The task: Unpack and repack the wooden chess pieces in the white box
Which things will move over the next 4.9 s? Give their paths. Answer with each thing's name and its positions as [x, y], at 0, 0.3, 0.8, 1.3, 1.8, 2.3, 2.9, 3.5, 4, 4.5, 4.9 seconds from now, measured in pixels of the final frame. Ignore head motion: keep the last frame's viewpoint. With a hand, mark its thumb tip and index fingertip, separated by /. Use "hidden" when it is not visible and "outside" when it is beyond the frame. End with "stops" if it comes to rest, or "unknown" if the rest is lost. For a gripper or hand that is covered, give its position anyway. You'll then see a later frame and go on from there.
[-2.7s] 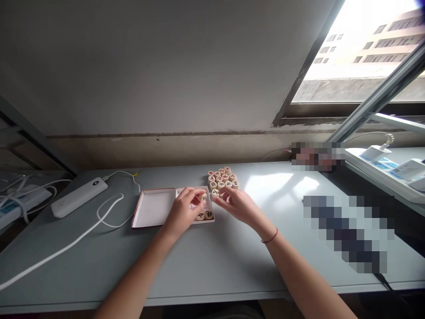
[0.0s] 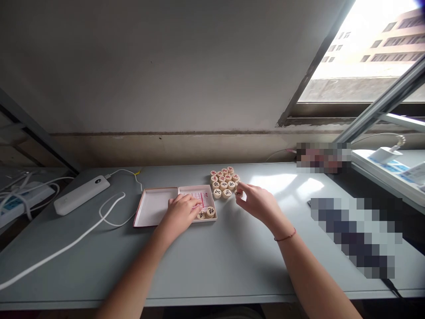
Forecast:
folded plastic chessboard sheet with red lines: [199, 200] [199, 200] [199, 200] [199, 200] [199, 200] [199, 200] [199, 200] [199, 200] [199, 200] [199, 200] [188, 203]
round wooden chess piece, black character: [211, 212] [211, 212] [211, 205] [237, 193] stops
round wooden chess piece, black character: [202, 215] [202, 215] [205, 214] [208, 213] [210, 212] [249, 186] [244, 193] [242, 196] hidden hidden hidden
round wooden chess piece, black character: hidden hidden hidden hidden hidden [212, 217] [207, 218] [246, 189] [243, 191] stops
left hand: [200, 205]/[203, 208] [202, 211]/[201, 218] [210, 201]/[208, 204] [212, 211]/[213, 209] [216, 219]/[214, 215] [214, 215]/[211, 210] [212, 219]/[212, 223] [187, 193]/[187, 191] [181, 198]/[186, 199] [178, 197]/[184, 196] [179, 195]/[183, 195]
right hand: [240, 196]/[237, 196] [238, 196]/[238, 200] [212, 210]/[209, 205] [238, 199]/[236, 195] [221, 204]/[220, 206] [249, 184]/[246, 187] [242, 191]/[239, 190] [245, 188]/[243, 185] [243, 197]/[243, 191] [242, 192]/[243, 185] [195, 201]/[193, 198]

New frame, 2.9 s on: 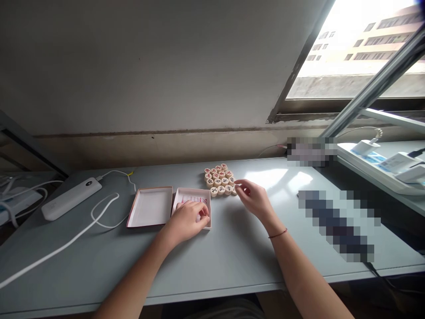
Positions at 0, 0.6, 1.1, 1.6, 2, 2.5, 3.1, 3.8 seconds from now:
white box tray: [192, 208] [192, 208] [192, 207] [192, 201] [188, 201] [190, 201] [191, 200] [190, 195]
folded plastic chessboard sheet with red lines: [193, 204] [193, 204] [193, 204] [193, 204] [181, 201] [185, 197] [223, 204] [232, 209]
round wooden chess piece, black character: [201, 215] [239, 185] [236, 187] stops
left hand: [206, 216]/[206, 220] [181, 191]/[181, 189] [175, 197]/[181, 198] [173, 196]/[178, 195] [173, 194]/[178, 194] [174, 193]/[179, 193] [173, 199]/[179, 194] [198, 210]/[195, 217]
right hand: [235, 187]/[232, 186] [238, 184]/[236, 181] [237, 193]/[237, 187] [235, 189]/[236, 182] [190, 199]/[188, 197] [192, 198]/[192, 194] [226, 199]/[223, 189] [204, 230]/[208, 235]

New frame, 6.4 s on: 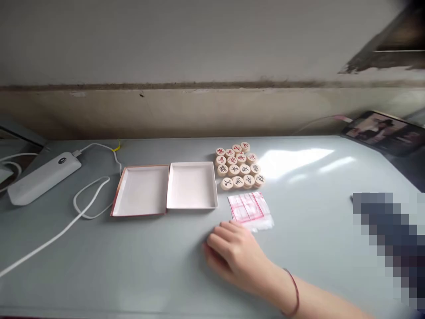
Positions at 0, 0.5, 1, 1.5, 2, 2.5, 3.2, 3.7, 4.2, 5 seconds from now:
white box tray: [193, 185] [193, 185] [193, 191] [196, 198] [196, 205] [192, 222] [196, 218] stops
folded plastic chessboard sheet with red lines: [250, 211] [242, 214] [187, 206] [193, 205] [191, 226] stops
round wooden chess piece, red character: [220, 152] [220, 152] [220, 152] [220, 152] [210, 157] [198, 164] [172, 199] stops
right hand: [210, 243]/[218, 257] [245, 221]/[241, 219] [189, 202]/[193, 205] [196, 180]/[196, 175] [214, 159]/[210, 156] [197, 170]/[192, 162] [187, 202]/[173, 200] [184, 202]/[174, 201] [189, 215]/[187, 213] [215, 171]/[213, 168]

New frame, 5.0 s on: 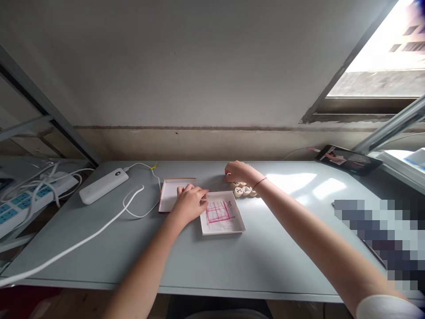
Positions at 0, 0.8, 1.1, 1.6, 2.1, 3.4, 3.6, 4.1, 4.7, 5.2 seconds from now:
round wooden chess piece, red character: hidden [236, 169] [234, 169] [231, 160] [216, 188] [211, 197] stops
left hand: [205, 201]/[210, 193] [204, 201]/[210, 194] [204, 201]/[210, 194] [212, 200]/[210, 181] [211, 194]/[216, 186] [213, 201]/[214, 191] [212, 200]/[214, 195] stops
right hand: [230, 181]/[228, 180] [236, 174]/[234, 172] [237, 176]/[234, 174] [229, 165]/[225, 159] [219, 186]/[218, 183] [235, 177]/[233, 176] [241, 162]/[239, 159] [245, 171]/[240, 167] stops

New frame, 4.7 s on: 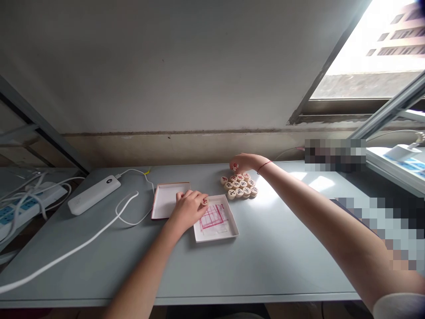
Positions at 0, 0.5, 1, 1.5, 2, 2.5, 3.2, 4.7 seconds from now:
round wooden chess piece, red character: [235, 167] [236, 167] [236, 168] [236, 168] [219, 199] [216, 201] hidden hidden
round wooden chess piece, red character: hidden hidden hidden hidden [243, 170] [243, 170] [243, 169] [230, 196]
left hand: [205, 205]/[208, 199] [205, 205]/[208, 199] [205, 205]/[208, 199] [205, 205]/[208, 199] [212, 210]/[210, 188] [212, 205]/[215, 197] [219, 206]/[219, 197] [223, 205]/[223, 207]
right hand: [239, 174]/[231, 171] [240, 174]/[231, 171] [241, 174]/[231, 173] [240, 174]/[231, 173] [223, 201]/[220, 201] [221, 203]/[215, 199] [239, 166]/[240, 163] [231, 199]/[229, 195]

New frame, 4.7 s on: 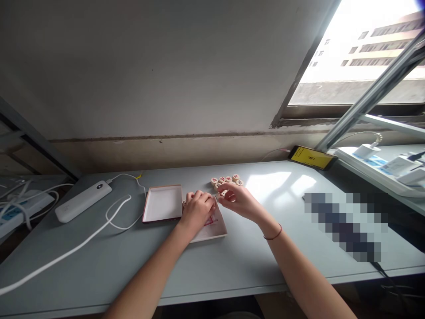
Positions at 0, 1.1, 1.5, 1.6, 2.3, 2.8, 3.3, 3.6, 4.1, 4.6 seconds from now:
round wooden chess piece, red character: [218, 196] [210, 201] stops
round wooden chess piece, red character: [214, 182] [213, 183] [200, 189] [199, 192] [193, 203] [191, 214] [189, 213] [189, 213] hidden hidden
round wooden chess piece, red character: hidden hidden hidden hidden hidden [221, 181] [219, 181] [219, 181] [199, 192] [194, 210]
left hand: [213, 206]/[213, 207] [191, 206]/[193, 198] [195, 198]/[197, 187] [196, 199]/[200, 190] [187, 218]/[187, 219] [180, 205]/[189, 201] [184, 196]/[191, 194] [190, 198]/[195, 197] [200, 206]/[202, 191] [200, 215]/[199, 214]
right hand: [219, 198]/[218, 195] [214, 184]/[212, 183] [200, 189]/[199, 187] [197, 195]/[196, 191] [198, 210]/[198, 205] [193, 219]/[192, 216] [215, 182]/[214, 181] [219, 182]/[220, 180] [200, 193]/[201, 190] [219, 188]/[220, 187]

